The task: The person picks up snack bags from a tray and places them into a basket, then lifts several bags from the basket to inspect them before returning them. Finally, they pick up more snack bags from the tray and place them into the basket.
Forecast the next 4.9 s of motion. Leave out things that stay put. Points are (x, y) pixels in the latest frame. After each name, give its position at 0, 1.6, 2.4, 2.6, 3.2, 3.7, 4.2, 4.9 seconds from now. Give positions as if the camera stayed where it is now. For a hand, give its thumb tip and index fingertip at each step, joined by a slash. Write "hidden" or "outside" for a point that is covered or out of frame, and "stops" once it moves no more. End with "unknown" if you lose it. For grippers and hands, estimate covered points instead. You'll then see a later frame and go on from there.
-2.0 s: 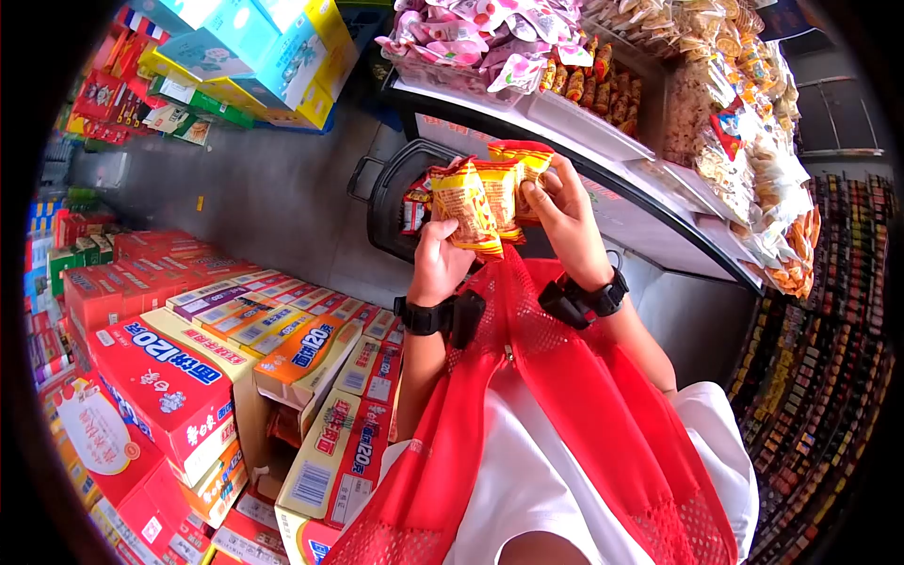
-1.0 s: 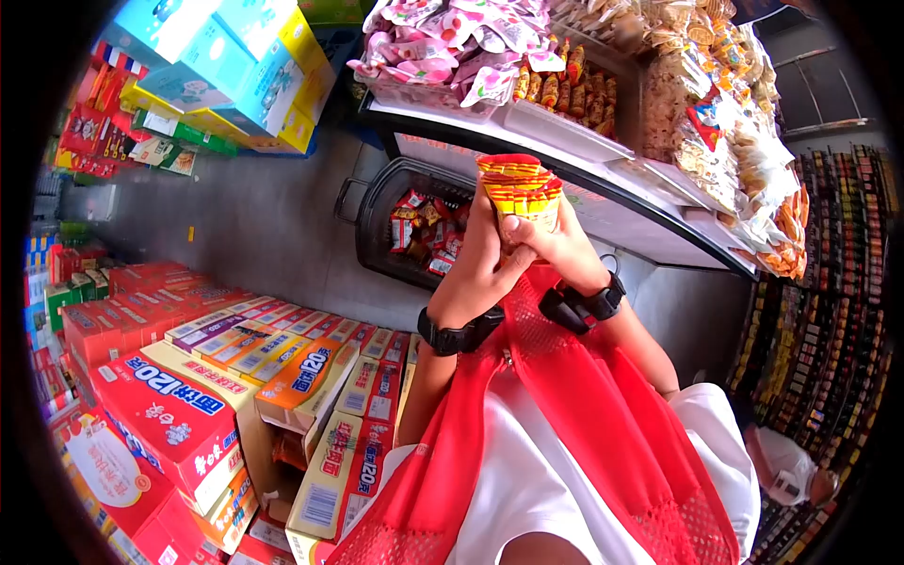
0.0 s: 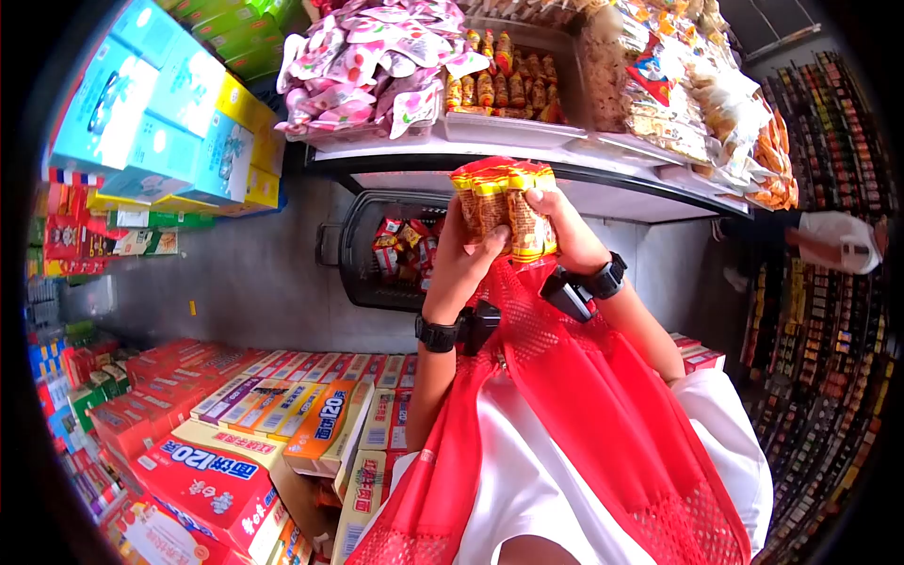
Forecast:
bunch of yellow-red snack bags: (504, 209) (525, 51) (538, 69) (537, 72) (543, 72) (525, 64) (508, 49) hidden
left hand: (506, 228)/(482, 187) (399, 239)/(402, 231) (417, 336)/(421, 337) (421, 332)/(424, 334) (412, 328)/(417, 329) (406, 334)/(411, 335) (407, 339)/(413, 340) (448, 362)/(454, 358)
right hand: (526, 189)/(496, 186) (509, 48)/(547, 47) (534, 38)/(537, 43) (535, 52)/(547, 49) (558, 73)/(563, 77) (528, 60)/(531, 56) (507, 43)/(528, 27) (497, 42)/(492, 41)

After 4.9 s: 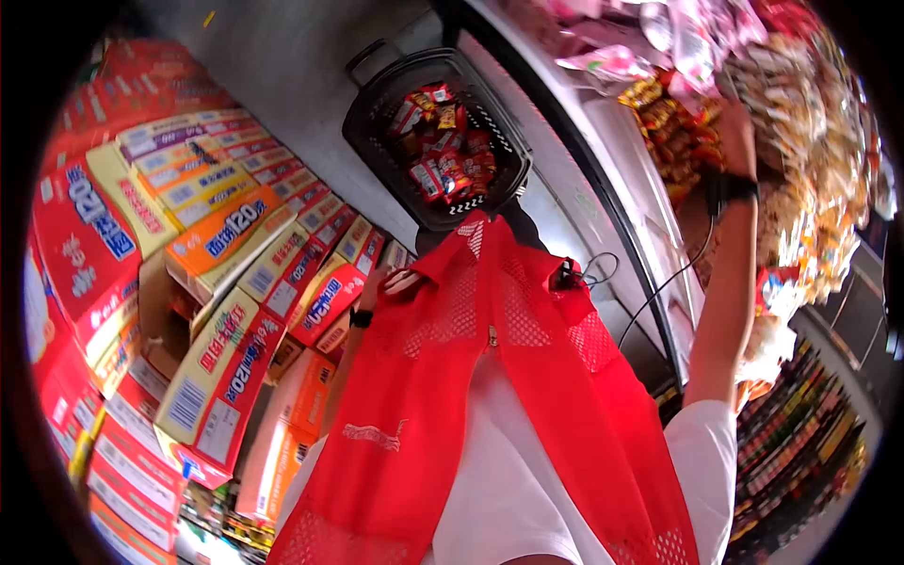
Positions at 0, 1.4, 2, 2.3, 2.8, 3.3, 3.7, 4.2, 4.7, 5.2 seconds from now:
small stack of yellow-red snack bags: hidden (426, 125) (412, 114) (407, 111) (415, 132) (445, 123) (463, 118) (462, 119) (459, 128) (473, 258)
bunch of yellow-red snack bags: hidden (403, 138) (403, 138) (403, 138) (403, 138) (408, 147) (431, 118) (451, 117) (410, 120) (389, 214)
left hand: (377, 268)/(384, 267) (356, 124)/(348, 131) (357, 125)/(348, 133) (357, 125)/(348, 133) (356, 130)/(342, 136) (426, 145)/(421, 141) (434, 125)/(425, 113) (457, 124)/(454, 114) (402, 128)/(405, 115) (394, 258)/(405, 194)
right hand: (719, 108)/(715, 100) (430, 135)/(427, 119) (415, 125)/(408, 115) (413, 126)/(408, 113) (419, 143)/(414, 133) (446, 133)/(442, 125) (462, 129)/(459, 120) (461, 131)/(459, 120) (469, 136)/(468, 124) (501, 301)/(468, 241)

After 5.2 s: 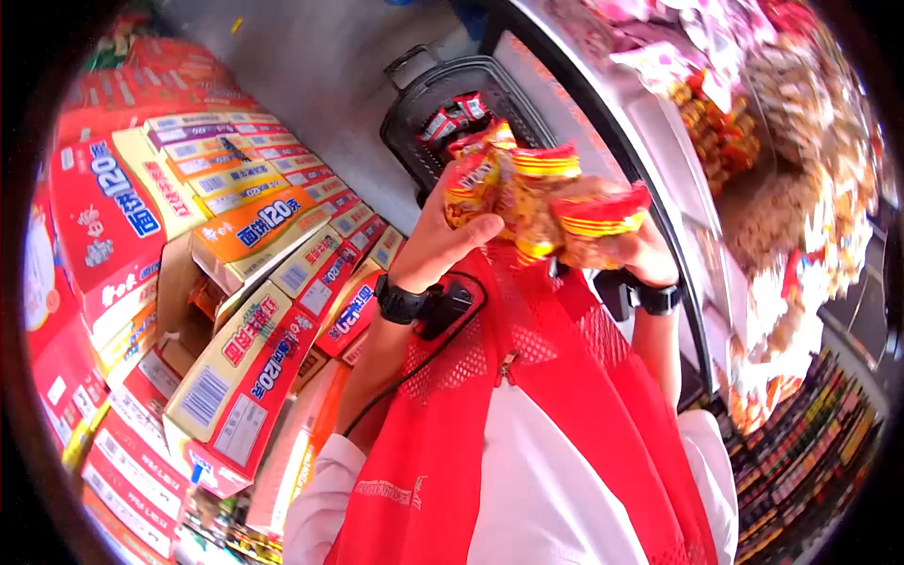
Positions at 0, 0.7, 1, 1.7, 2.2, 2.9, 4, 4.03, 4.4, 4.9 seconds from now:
small stack of yellow-red snack bags: (572, 212) (663, 335) (708, 350) (722, 372) (742, 341) (770, 277) (638, 311) (646, 297) (697, 301) (730, 273)
bunch of yellow-red snack bags: (476, 177) (577, 234) (593, 228) hidden hidden hidden hidden hidden (512, 217) (581, 224)
left hand: (488, 215)/(489, 161) (577, 287)/(583, 243) (602, 277)/(601, 242) unknown
right hand: (607, 248)/(560, 202) (633, 344)/(621, 318) (664, 355)/(654, 324) (695, 373)/(696, 344) (713, 352)/(708, 305) (777, 218)/(725, 190) (669, 330)/(626, 232) (667, 317)/(637, 226) (745, 266)/(685, 197) (748, 219)/(700, 189)

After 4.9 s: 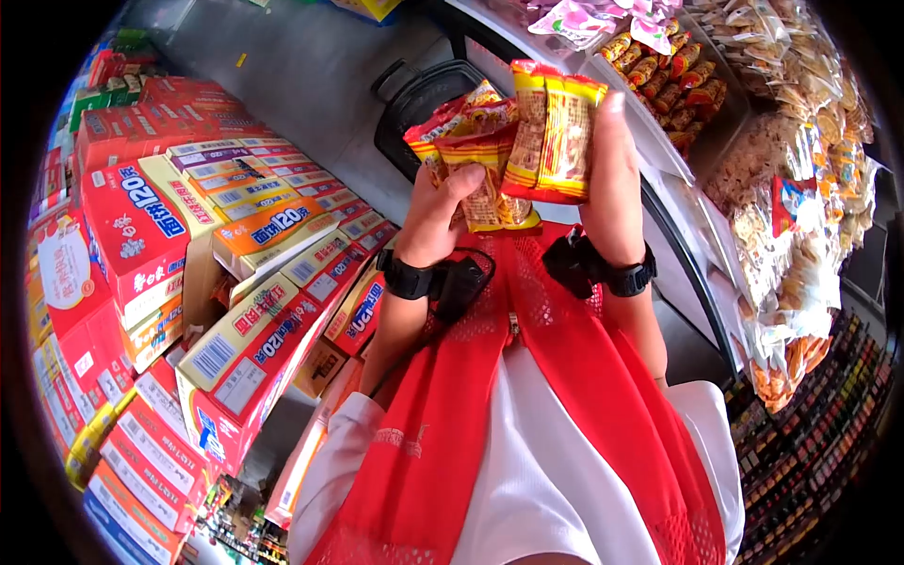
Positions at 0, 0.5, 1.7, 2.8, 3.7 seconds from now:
small stack of yellow-red snack bags: (552, 133) (629, 149) (743, 83) (717, 106) (710, 79)
bunch of yellow-red snack bags: (469, 158) (518, 165) (510, 139) (508, 124) (495, 117)
left hand: (478, 167)/(493, 132) (524, 168)/(531, 137) (456, 163)/(495, 139) (444, 146)/(491, 130) (475, 140)/(480, 124)
right hand: (608, 99)/(557, 93) (633, 122)/(602, 99) (726, 96)/(737, 73) (726, 99)/(734, 108) (554, 142)/(564, 90)

